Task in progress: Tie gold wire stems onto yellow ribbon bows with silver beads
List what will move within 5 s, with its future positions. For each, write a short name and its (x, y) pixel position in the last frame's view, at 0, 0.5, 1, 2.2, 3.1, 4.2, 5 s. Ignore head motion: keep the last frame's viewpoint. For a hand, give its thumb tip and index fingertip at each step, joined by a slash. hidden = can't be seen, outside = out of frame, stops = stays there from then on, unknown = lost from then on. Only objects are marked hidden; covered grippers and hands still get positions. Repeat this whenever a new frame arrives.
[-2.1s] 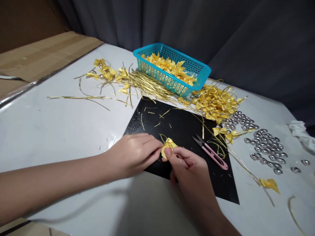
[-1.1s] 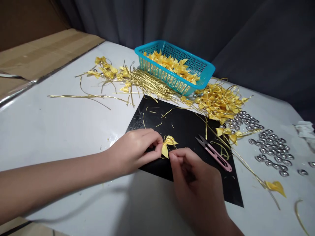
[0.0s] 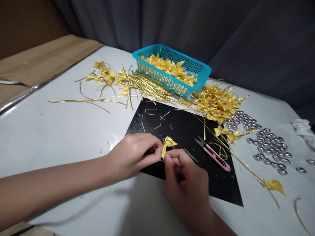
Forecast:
left hand: (161, 149)/(160, 153) (162, 151)/(160, 154) (164, 154)/(161, 157) (163, 154)/(168, 153) (163, 152)/(165, 150) (166, 150)/(168, 150) (162, 145)/(162, 147)
right hand: (166, 155)/(162, 163) (165, 154)/(162, 164) (165, 155)/(162, 165) (166, 154)/(162, 154) (165, 154)/(163, 157) (167, 157)/(164, 159) (167, 156)/(164, 162)

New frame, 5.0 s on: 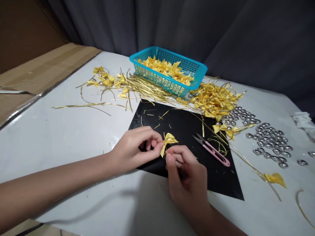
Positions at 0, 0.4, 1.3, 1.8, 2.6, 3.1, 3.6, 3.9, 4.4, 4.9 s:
left hand: (160, 143)/(161, 145) (159, 146)/(159, 149) (164, 149)/(165, 150) (163, 150)/(161, 152) (162, 141)/(161, 146) (161, 144)/(161, 147) (162, 142)/(161, 147) (162, 142)/(161, 147) (162, 142)/(160, 148) (160, 140)/(160, 142)
right hand: (166, 154)/(164, 160) (176, 147)/(174, 153) (170, 145)/(168, 147) (169, 146)/(168, 147) (177, 148)/(173, 148) (168, 155)/(170, 164) (169, 155)/(169, 163) (169, 154)/(170, 163) (170, 153)/(170, 162) (171, 152)/(171, 162)

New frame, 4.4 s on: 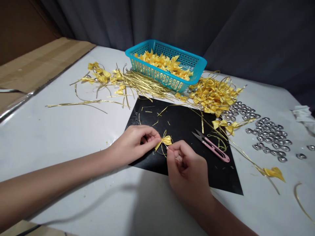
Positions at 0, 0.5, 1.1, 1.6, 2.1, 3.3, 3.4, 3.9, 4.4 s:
thin metal needle: (166, 147) (167, 146) (166, 146) (165, 146) (174, 141) (167, 147) stops
right hand: (168, 151)/(169, 159) (169, 150)/(169, 159) (169, 149)/(169, 158) (168, 150)/(168, 159) (178, 151)/(174, 150) (170, 151)/(170, 159) stops

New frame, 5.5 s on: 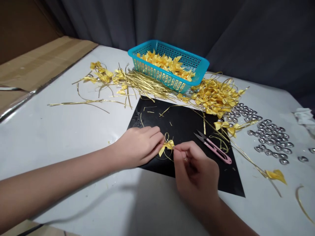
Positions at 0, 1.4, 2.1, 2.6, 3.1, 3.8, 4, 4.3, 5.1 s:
yellow ribbon bow with gold wire: (166, 146) (166, 145) (165, 145) (166, 145) (166, 145) (167, 151) (168, 153) (171, 159) (171, 165)
thin metal needle: (172, 149) (169, 151) (168, 151) (168, 150) (168, 150) (181, 136) (181, 136) (179, 131) (173, 133)
left hand: (163, 144)/(158, 144) (164, 142)/(157, 144) (161, 143)/(159, 145) (161, 147)/(161, 147) (161, 144)/(160, 144) (162, 145)/(157, 146) (163, 148)/(156, 152) (164, 163)/(157, 170) (162, 167)/(171, 168)
right hand: (176, 149)/(174, 157) (173, 155)/(173, 164) (173, 155)/(174, 164) (172, 155)/(173, 164) (172, 154)/(173, 162) (183, 139)/(180, 145) (185, 140)/(181, 144) (183, 138)/(180, 139) (177, 139)/(176, 141)

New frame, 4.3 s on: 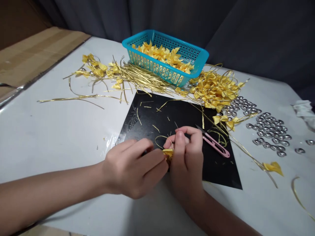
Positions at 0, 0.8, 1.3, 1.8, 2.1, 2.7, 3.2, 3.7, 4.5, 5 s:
yellow ribbon bow with gold wire: (168, 155) (168, 160) (169, 162) (171, 163) (169, 162) (169, 163) (170, 164) (166, 153) (165, 139) (165, 139)
thin metal needle: (177, 126) (170, 128) (167, 131) (168, 131) (168, 130) (167, 131) (167, 132) (176, 126) (169, 143) (169, 143)
left hand: (161, 159)/(154, 166) (159, 162)/(168, 164) (163, 161)/(169, 161) (165, 162)/(169, 167) (164, 160)/(166, 163) (162, 160)/(166, 165) (163, 163)/(164, 168) (159, 155)/(160, 160) (164, 141)/(160, 141) (163, 140)/(160, 140)
right hand: (180, 132)/(177, 133) (174, 134)/(173, 136) (169, 134)/(169, 138) (172, 134)/(172, 138) (171, 134)/(171, 138) (172, 135)/(170, 139) (173, 136)/(171, 139) (184, 132)/(181, 133) (176, 149)/(173, 155) (174, 149)/(173, 157)

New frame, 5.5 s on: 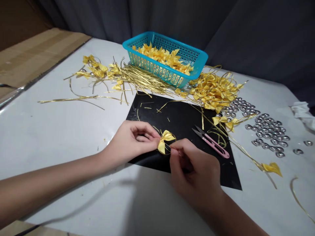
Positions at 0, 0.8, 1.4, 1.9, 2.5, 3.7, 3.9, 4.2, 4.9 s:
yellow ribbon bow with gold wire: (165, 140) (163, 138) (165, 137) stops
right hand: (175, 151)/(170, 158) (170, 143)/(171, 151) (169, 139)/(170, 148) (169, 139)/(168, 149) (168, 138)/(168, 146) (165, 139)/(162, 143) (164, 139)/(163, 145) (163, 140)/(162, 146) (162, 143)/(162, 152)

